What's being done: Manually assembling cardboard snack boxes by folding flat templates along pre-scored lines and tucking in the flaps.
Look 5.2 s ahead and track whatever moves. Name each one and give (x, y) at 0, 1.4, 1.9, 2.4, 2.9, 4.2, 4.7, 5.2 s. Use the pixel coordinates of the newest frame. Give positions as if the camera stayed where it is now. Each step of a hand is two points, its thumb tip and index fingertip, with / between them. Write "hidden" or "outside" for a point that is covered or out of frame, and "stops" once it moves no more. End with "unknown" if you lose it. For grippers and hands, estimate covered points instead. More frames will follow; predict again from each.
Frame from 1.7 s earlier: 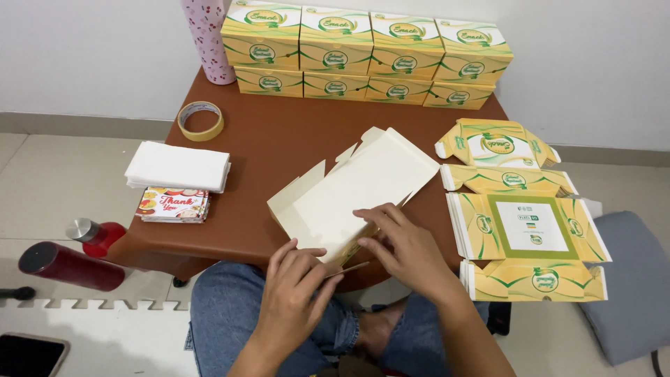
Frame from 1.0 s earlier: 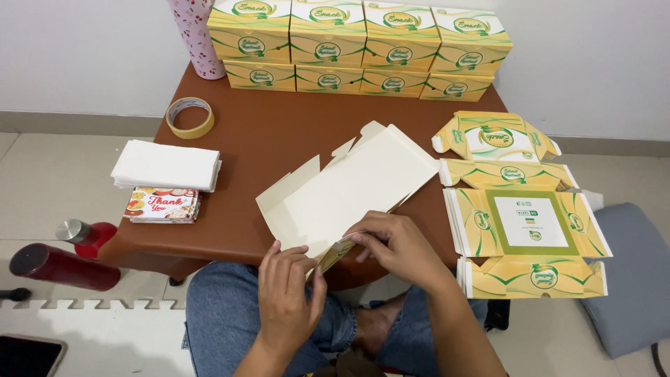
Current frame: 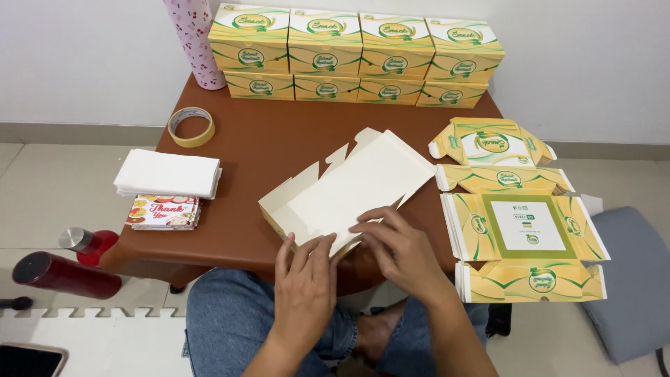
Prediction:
yellow cardboard snack box: (345, 193) (351, 179) (352, 177) (349, 179) (343, 180) (351, 170) (370, 168) (368, 157)
left hand: (334, 259)/(332, 238) (339, 257)/(341, 249) (323, 263)/(326, 236) (311, 212)/(315, 210) (293, 197)/(300, 199) (334, 229)/(348, 223) (339, 236)/(335, 232) (327, 222)/(329, 212)
right hand: (370, 239)/(358, 232) (370, 242)/(357, 237) (396, 221)/(386, 199) (360, 253)/(357, 251) (364, 246)/(363, 242) (350, 242)/(349, 234) (415, 238)/(416, 231) (410, 232)/(409, 200)

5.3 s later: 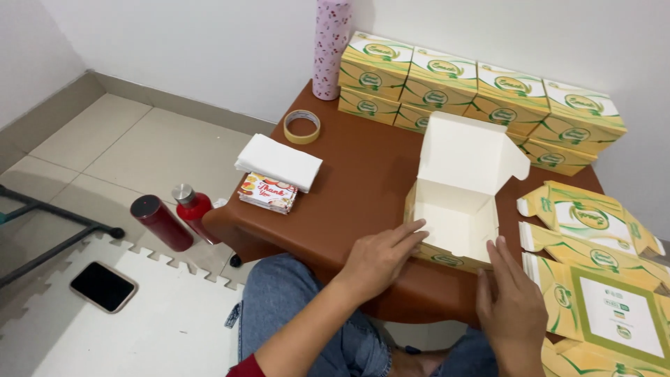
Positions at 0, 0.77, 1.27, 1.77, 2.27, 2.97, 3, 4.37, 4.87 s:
yellow cardboard snack box: (459, 194) (462, 194) (462, 194) (462, 194) (462, 194) (462, 194) (462, 194) (472, 222) (467, 233)
white paper napkin: (278, 160) (278, 160) (280, 158) (280, 158) (324, 188) (467, 217) (464, 218) (481, 245) (481, 245)
left hand: (412, 246)/(420, 232) (293, 199)/(295, 178) (296, 194)/(297, 175) (297, 194)/(297, 175) (291, 190)/(293, 186) (428, 205)/(436, 208) (425, 207)/(434, 210) (418, 195)/(421, 173) (414, 206)/(421, 180)
right hand: (487, 278)/(492, 244) (322, 182)/(308, 177) (317, 180)/(305, 179) (317, 181)/(307, 181) (361, 179)/(355, 174) (490, 226)/(487, 225) (487, 228)/(484, 229) (529, 233)/(541, 202) (518, 233)/(518, 204)

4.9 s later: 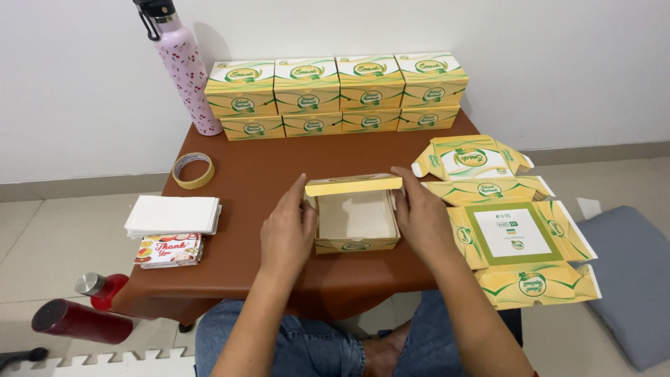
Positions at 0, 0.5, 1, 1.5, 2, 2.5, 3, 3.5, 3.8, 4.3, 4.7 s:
yellow cardboard snack box: (355, 213) (355, 211) (354, 213) (354, 215) (355, 215) (355, 215) (357, 214) (358, 212) (358, 213) (292, 103) (254, 64)
left hand: (304, 206)/(303, 179) (311, 218)/(314, 185) (318, 246)/(315, 220) (319, 242)/(316, 228) (320, 243)/(320, 230) (321, 244)/(322, 235) (321, 247)/(325, 237) (321, 250)/(323, 229) (325, 256)/(309, 221) (247, 131)/(229, 95) (213, 73)/(198, 48)
right hand: (400, 195)/(392, 170) (395, 210)/(389, 183) (405, 224)/(402, 206) (400, 233)/(397, 223) (400, 236)/(397, 225) (403, 238)/(398, 225) (403, 239)/(399, 228) (385, 258)/(397, 228) (378, 266)/(396, 230) (321, 147)/(323, 106) (280, 89)/(270, 52)

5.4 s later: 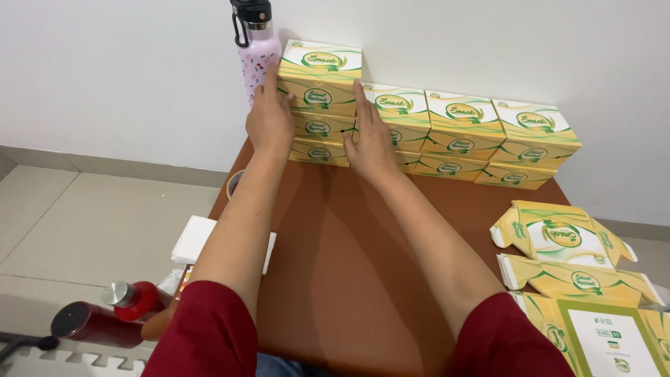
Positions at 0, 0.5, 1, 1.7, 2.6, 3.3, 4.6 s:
flat yellow snack box template: (586, 304) (586, 304) (586, 304) (586, 304) (589, 321) (603, 330) (402, 304)
left hand: (287, 97)/(276, 63) (293, 123)/(278, 99) (421, 343)/(422, 307) outside/(507, 354) outside outside outside
right hand: (351, 136)/(360, 83) (372, 179)/(374, 128) (430, 366)/(440, 318) outside outside outside outside/(542, 360)

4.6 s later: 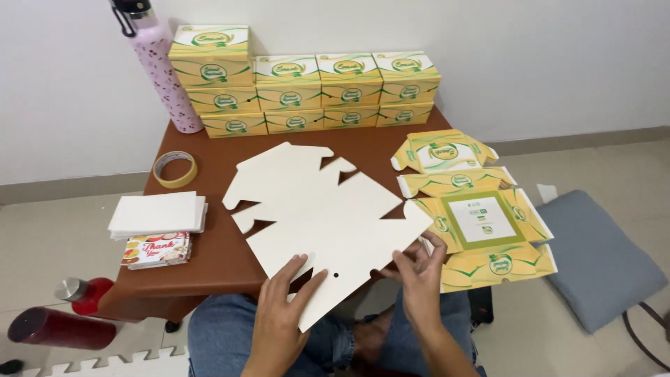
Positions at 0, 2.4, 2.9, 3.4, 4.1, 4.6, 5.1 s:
flat yellow snack box template: (325, 225) (318, 196) (319, 197) (322, 198) (318, 197) (316, 203) (322, 224)
left hand: (315, 315)/(325, 272) (301, 239)/(299, 226) (303, 239)/(301, 226) (304, 239)/(302, 227) (311, 249)/(305, 222) (300, 261)/(274, 233) (254, 280)/(261, 272)

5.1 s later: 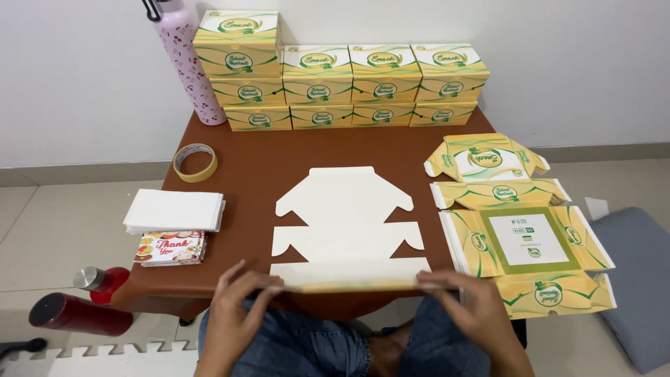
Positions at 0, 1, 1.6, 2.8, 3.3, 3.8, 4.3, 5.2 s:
flat yellow snack box template: (345, 236) (350, 220) (344, 223) (346, 239) (346, 240) (344, 241) (350, 236) (331, 230)
left hand: (272, 292)/(280, 284) (287, 242)/(275, 226) (312, 259)/(275, 229) (346, 248)/(337, 217) (347, 247)/(342, 219) (349, 251)/(353, 222) (337, 254)/(332, 245) (312, 263)/(299, 226)
right hand: (433, 290)/(420, 277) (295, 234)/(291, 207) (408, 231)/(397, 204) (375, 286)/(393, 249) (365, 211)/(383, 194) (378, 291)/(387, 261) (392, 272)/(402, 256) (340, 276)/(342, 241)

